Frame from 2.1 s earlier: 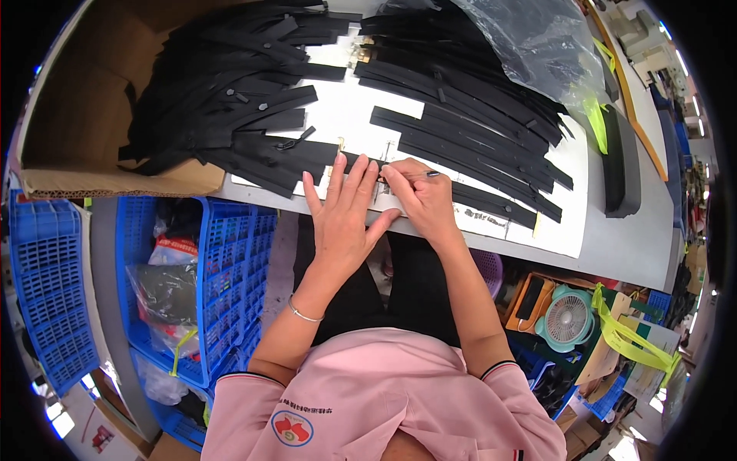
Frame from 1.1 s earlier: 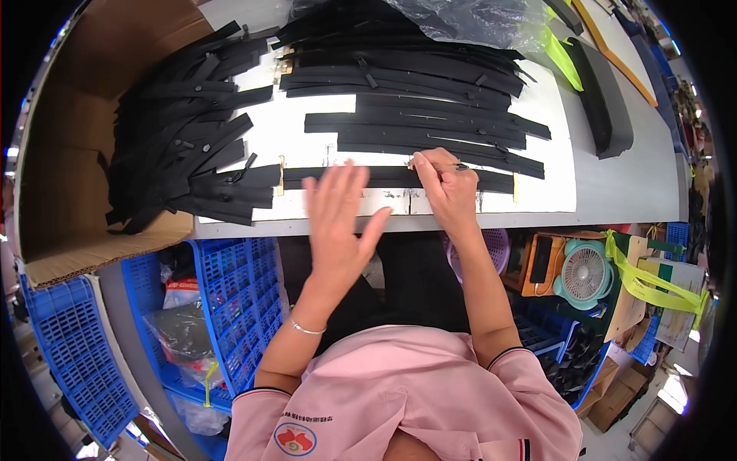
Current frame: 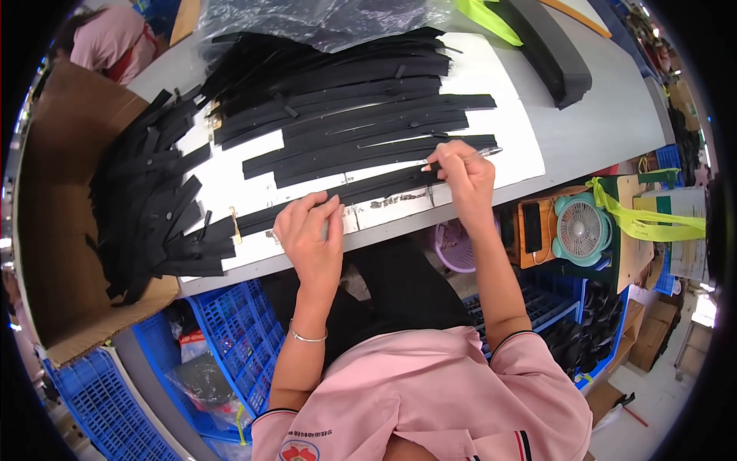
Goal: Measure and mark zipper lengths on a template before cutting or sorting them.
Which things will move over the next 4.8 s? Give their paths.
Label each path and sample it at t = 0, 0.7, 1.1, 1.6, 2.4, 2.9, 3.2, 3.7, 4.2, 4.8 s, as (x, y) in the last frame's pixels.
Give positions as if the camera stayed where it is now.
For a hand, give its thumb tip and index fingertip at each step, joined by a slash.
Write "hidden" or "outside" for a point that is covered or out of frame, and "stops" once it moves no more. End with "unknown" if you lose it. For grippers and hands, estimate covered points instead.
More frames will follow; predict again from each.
silver pen: (463, 159) (456, 161) (460, 167) (453, 169) (477, 160) (471, 155) (472, 155) (476, 148) (413, 187) (471, 182)
black zipper: (355, 192) (346, 197) (347, 198) (343, 198) (357, 137) stops
black zipper: hidden hidden hidden hidden (182, 246) (170, 247) (173, 248) (196, 239) (256, 218) (327, 198)
left hand: (339, 209)/(335, 203) (414, 183)/(413, 175) (413, 187)/(413, 177) (416, 187)/(412, 171) (349, 166)/(336, 127) (215, 223)/(211, 213) (224, 219)/(218, 207) (294, 172)/(291, 166) (386, 185)/(379, 162) (316, 223)/(279, 197)
right hand: (434, 152)/(424, 165) (432, 156)/(428, 161) (434, 163)/(431, 169) (428, 170)/(432, 183) (452, 151)/(442, 160) (452, 147)/(440, 148) (451, 144)/(440, 147) (461, 135)/(450, 125) (404, 185)/(398, 165) (459, 177)/(456, 160)

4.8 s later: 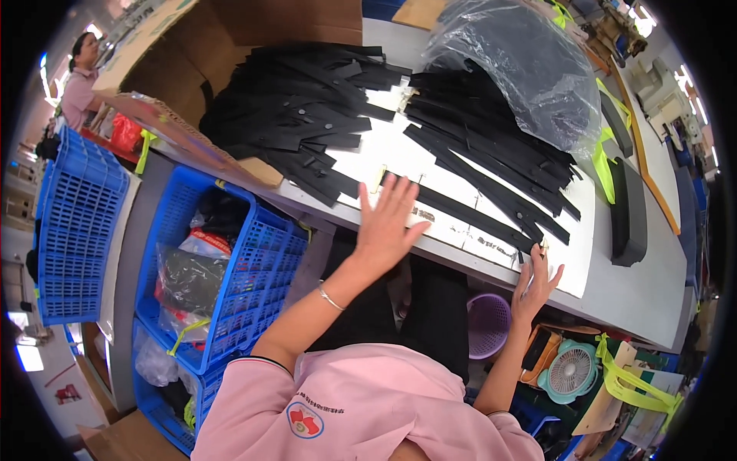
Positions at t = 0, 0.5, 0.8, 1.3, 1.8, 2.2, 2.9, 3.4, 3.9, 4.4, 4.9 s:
silver pen: (533, 272) (528, 269) (459, 200) (450, 198) (442, 202) (494, 220) (497, 223) (488, 221) (516, 288) (545, 251) (536, 251)
black zipper: (461, 211) (458, 209) (454, 207) (451, 208) (469, 212) (455, 210) (467, 216) (466, 216) (476, 223) (486, 224) (477, 219)
left hand: (424, 225)/(414, 188) (408, 227)/(398, 187) (410, 230)/(399, 188) (411, 231)/(400, 188) (410, 231)/(399, 189) (405, 229)/(395, 189) (453, 251)/(454, 220) (449, 251)/(451, 220) (443, 247)/(447, 218) (443, 249)/(447, 218) (502, 248)/(508, 239)
right hand: (527, 264)/(533, 250) (519, 246)/(519, 230) (439, 191)/(433, 188) (426, 187)/(426, 189) (419, 195)/(417, 202) (476, 208)/(468, 212) (480, 210)/(476, 217) (476, 217)/(471, 226) (509, 265)/(513, 258) (534, 236)/(525, 237) (524, 238)/(518, 238)

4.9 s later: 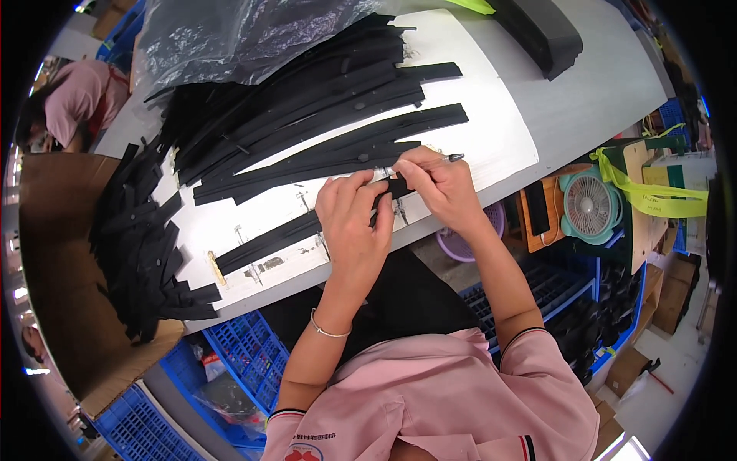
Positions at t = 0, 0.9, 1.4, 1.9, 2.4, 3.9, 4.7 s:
silver pen: (433, 165) (423, 172) (458, 168) (454, 158) (449, 155) (465, 215) (280, 224)
black zipper: (325, 166) (325, 166) (294, 158) hidden hidden hidden hidden
black zipper: (316, 221) (314, 222) (329, 158) stops
black zipper: hidden hidden (176, 301) (176, 301) (170, 306) (306, 233) (297, 241)
left hand: (387, 200)/(384, 187) (383, 198)/(380, 188) (382, 159)/(352, 110) (287, 243)/(269, 206) (211, 313)/(207, 296) (288, 274)/(260, 252) (287, 271)/(256, 248)
right hand: (403, 166)/(398, 169) (394, 180)/(399, 186) (423, 171)/(420, 183) (429, 153)/(421, 166) (419, 154)/(412, 161) (454, 186)/(444, 170) (258, 238)/(259, 233)

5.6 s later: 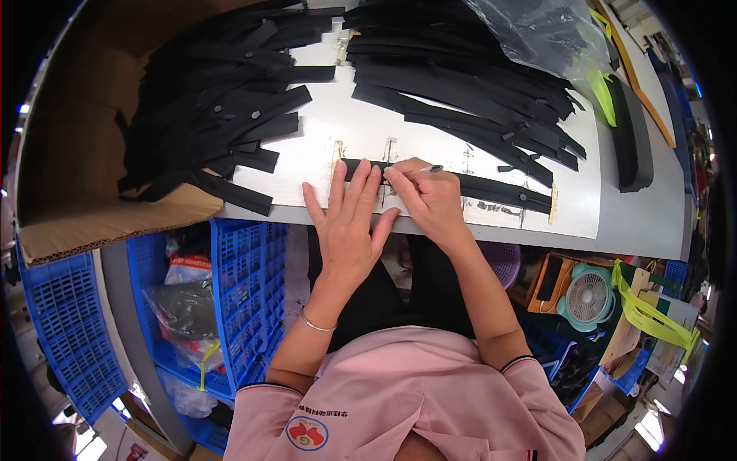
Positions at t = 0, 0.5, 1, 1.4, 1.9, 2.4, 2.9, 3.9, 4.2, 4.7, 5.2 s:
silver pen: (419, 172) (504, 180) (493, 178) (488, 181) (513, 195) (548, 196) (541, 195) (534, 200) (553, 202) (530, 186) (531, 147)
black zipper: (461, 186) (447, 183) (455, 185) (451, 184) (454, 186) (458, 188) (450, 186) (447, 186) (450, 186) (445, 157) (438, 121)
left hand: (389, 212)/(376, 171) (387, 212)/(371, 172) (445, 225)/(442, 187) (442, 223)/(439, 188) (437, 222)/(437, 187) (479, 217)/(482, 194) (503, 207)/(506, 192) unknown
right hand: (391, 175)/(392, 180) (469, 170)/(463, 176) (473, 169)/(468, 172) (468, 177)/(464, 184) (489, 190)/(482, 196) (533, 184)/(524, 188) (525, 184)/(519, 193) (519, 194)/(517, 202) (531, 194)/(524, 198) (492, 176)/(524, 149) (501, 140)/(528, 120)

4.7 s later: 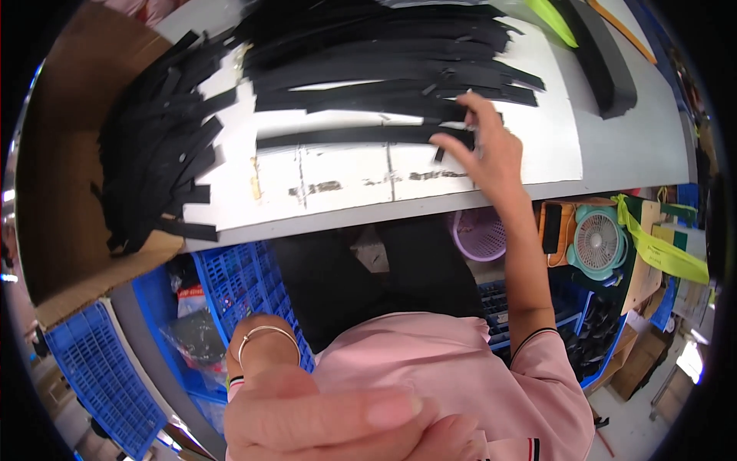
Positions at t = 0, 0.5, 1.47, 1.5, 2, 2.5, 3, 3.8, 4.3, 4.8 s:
silver pen: (477, 136) (466, 91) (456, 206) (454, 208) (470, 178) (512, 164) (442, 176) (341, 150) (334, 157) (435, 136)
black zipper: (366, 135) (352, 99) (367, 105) stops
black zipper: (167, 226) (163, 235) (310, 169) (312, 168) (340, 163) (378, 157) (365, 157) (377, 160) (380, 157) (369, 159)
left hand: (403, 411)/(426, 414) (207, 261)/(204, 226) (411, 176)/(408, 140) (410, 178)/(409, 141) (404, 193)/(401, 149) (319, 207)/(289, 170) stops
right hand: (428, 138)/(457, 97) (429, 95)/(454, 62) (443, 177)/(450, 155) (440, 182)/(446, 159) (442, 195)/(457, 162) (486, 184)/(502, 157) (405, 160)/(399, 138) (308, 153)/(312, 152) (310, 168)/(314, 172) (399, 133)/(399, 143)

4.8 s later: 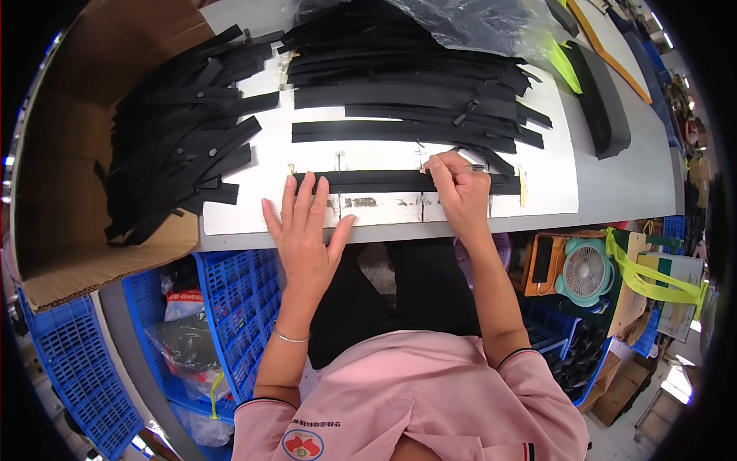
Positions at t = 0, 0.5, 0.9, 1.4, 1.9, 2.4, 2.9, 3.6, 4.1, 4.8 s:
silver pen: (463, 168) (456, 169) (448, 172) (526, 172) (512, 173) (511, 181) (518, 185) (497, 192) (516, 181) (522, 168)
black zipper: (405, 181) (411, 182) (411, 181) (421, 182) (417, 184) (417, 184) (418, 177) (440, 77) (419, 90) (419, 90)
black zipper: hidden hidden hidden hidden hidden hidden hidden hidden (182, 196) (227, 203)
pile of black zippers: (401, 67) (401, 67) (401, 67) (401, 67) (401, 67) (401, 67) (401, 67) (435, 58) (430, 64) (430, 64)
left hand: (349, 219)/(323, 182) (412, 221)/(403, 188) (409, 218)/(403, 186) (402, 219)/(398, 189) (470, 193)/(474, 182) (468, 193)/(471, 184) (463, 189)/(469, 154) (443, 82)/(449, 24) (409, 133)/(395, 74) (293, 159)/(294, 143)
right hand: (432, 162)/(430, 171) (430, 162)/(428, 174) (424, 173)/(425, 184) (506, 162)/(494, 171) (495, 164)/(486, 174) (490, 173)/(484, 181) (493, 179)/(489, 190) (480, 183)/(485, 195) (495, 171)/(489, 183) (504, 157)/(496, 154)

